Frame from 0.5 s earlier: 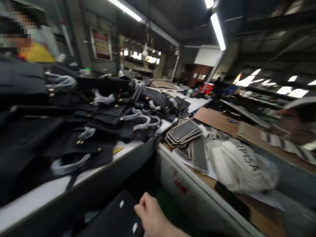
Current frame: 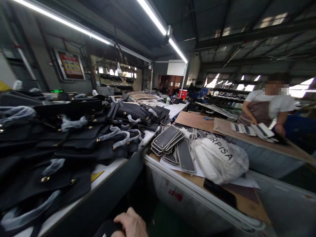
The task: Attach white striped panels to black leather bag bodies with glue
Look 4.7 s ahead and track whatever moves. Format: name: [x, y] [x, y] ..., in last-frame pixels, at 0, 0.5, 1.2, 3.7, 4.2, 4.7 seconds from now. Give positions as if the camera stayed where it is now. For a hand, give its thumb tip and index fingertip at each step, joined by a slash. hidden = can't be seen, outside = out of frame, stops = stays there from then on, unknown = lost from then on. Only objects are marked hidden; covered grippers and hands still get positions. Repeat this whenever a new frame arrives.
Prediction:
black leather bag body with studded base panel: [108, 230] outside outside outside outside outside
right hand: outside/[113, 224] [102, 227]/[102, 223] [98, 225]/[102, 229] [101, 228]/[103, 232] outside outside

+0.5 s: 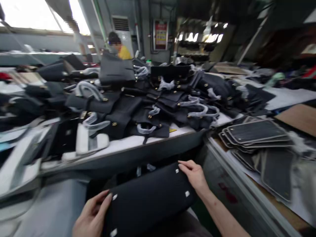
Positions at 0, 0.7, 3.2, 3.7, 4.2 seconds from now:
black leather bag body with studded base panel: [150, 199] [148, 202] [149, 194] [144, 199] [143, 200]
left hand: [108, 200]/[105, 198] [107, 196]/[106, 196] [114, 197]/[107, 195] stops
right hand: [179, 166]/[177, 163] [176, 163]/[177, 167] [179, 166]/[180, 170] [169, 182]/[166, 191] [156, 185]/[158, 194]

